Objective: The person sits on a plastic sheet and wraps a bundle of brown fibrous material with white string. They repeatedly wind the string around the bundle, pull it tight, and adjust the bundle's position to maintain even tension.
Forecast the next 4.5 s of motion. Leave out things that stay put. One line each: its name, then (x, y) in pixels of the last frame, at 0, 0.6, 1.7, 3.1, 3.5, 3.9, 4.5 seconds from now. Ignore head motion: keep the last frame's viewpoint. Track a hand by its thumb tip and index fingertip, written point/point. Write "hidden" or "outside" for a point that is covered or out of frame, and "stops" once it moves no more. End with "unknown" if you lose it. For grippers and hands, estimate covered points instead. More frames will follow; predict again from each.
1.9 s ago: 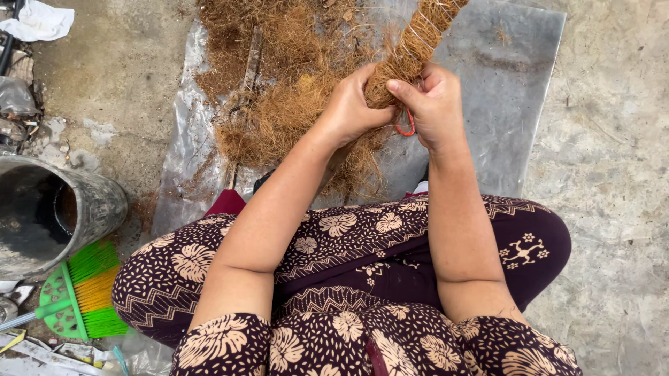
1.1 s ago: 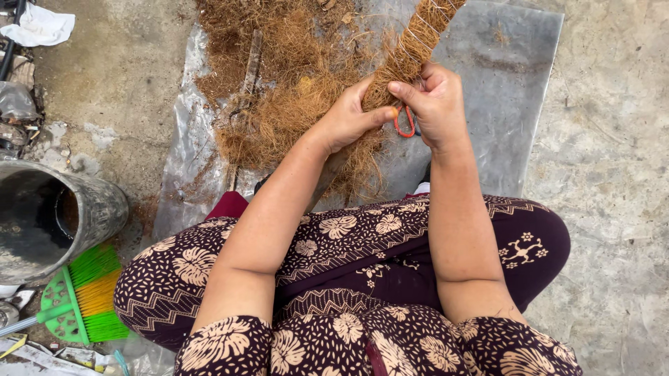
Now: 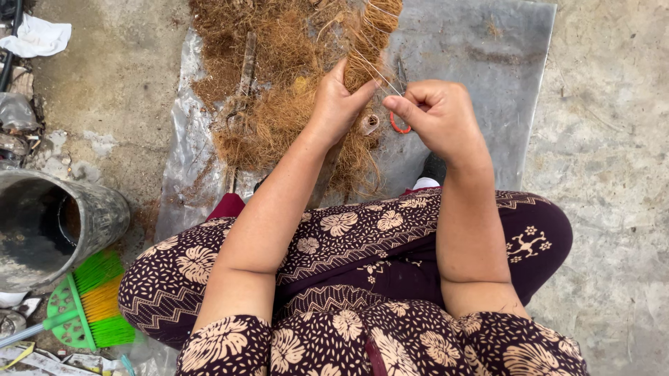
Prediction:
brown fiber-wrapped pole: (361, 75) (389, 96) (378, 105) (362, 77) (370, 78) (381, 91) (383, 90)
white string: (380, 76) (405, 77) (385, 86) (370, 85) (377, 90) (378, 101) (388, 85)
left hand: (378, 83)/(372, 60) (396, 138)/(401, 117) (376, 148)/(385, 156) (365, 96)/(367, 82) (370, 98)/(373, 83) (364, 115)/(376, 131) (360, 98)/(375, 86)
right hand: (389, 101)/(416, 120) (394, 91)/(398, 95) (387, 106)/(370, 105) (384, 92)/(387, 86) (387, 103)/(405, 123) (386, 112)/(386, 98) (380, 102)/(382, 84)

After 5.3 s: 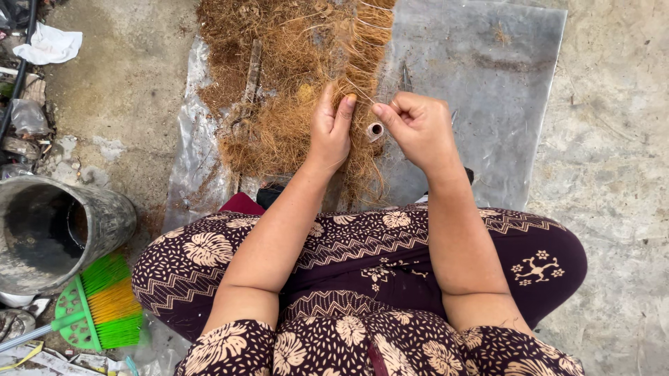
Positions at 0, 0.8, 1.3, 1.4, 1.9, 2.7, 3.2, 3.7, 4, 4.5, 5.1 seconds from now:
brown fiber-wrapped pole: (360, 88) (374, 101) (368, 95) (359, 91) (359, 99) (382, 97) (364, 93) (374, 105) (380, 105) (365, 93) (372, 109)
white string: (364, 95) (374, 105) (370, 95) (363, 96) (362, 105) (384, 91) (366, 97) (373, 113) (378, 105) (365, 97) (370, 121)
left hand: (353, 99)/(351, 79) (352, 109)/(379, 113) (368, 113)/(362, 93) (362, 108)/(360, 89) (346, 116)/(363, 133) (368, 115)/(379, 106) (354, 104)/(361, 88) (353, 113)/(377, 126) (362, 107)/(387, 118) (359, 103)/(369, 107) (345, 110)/(376, 139)
right hand: (376, 108)/(398, 123) (372, 120)/(376, 107) (371, 102)/(394, 100) (371, 107)/(390, 108) (368, 121)/(377, 118) (371, 102)/(387, 83) (374, 108)/(399, 127) (376, 124)/(379, 106) (375, 111)/(381, 86) (374, 108)/(399, 115) (378, 135)/(371, 109)

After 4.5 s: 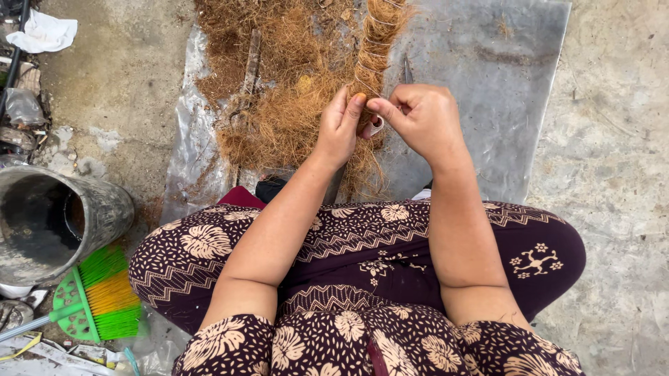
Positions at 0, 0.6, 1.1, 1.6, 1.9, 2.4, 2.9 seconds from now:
brown fiber-wrapped pole: (366, 86) (372, 101) (385, 87) (361, 86) (370, 96) (381, 85) (360, 88)
white string: (366, 90) (370, 114) (385, 85) (369, 90) (374, 106) (379, 88) (365, 99)
left hand: (359, 96)/(369, 100) (345, 102)/(376, 132) (367, 105)/(382, 97) (346, 90)/(362, 84) (348, 97)/(377, 123) (358, 100)/(383, 108) (344, 88)/(365, 100)
right hand: (375, 101)/(399, 108) (378, 128)/(371, 101) (370, 93)/(388, 66) (382, 98)/(400, 122) (379, 112)/(392, 110) (368, 96)/(389, 84) (374, 107)/(393, 114)

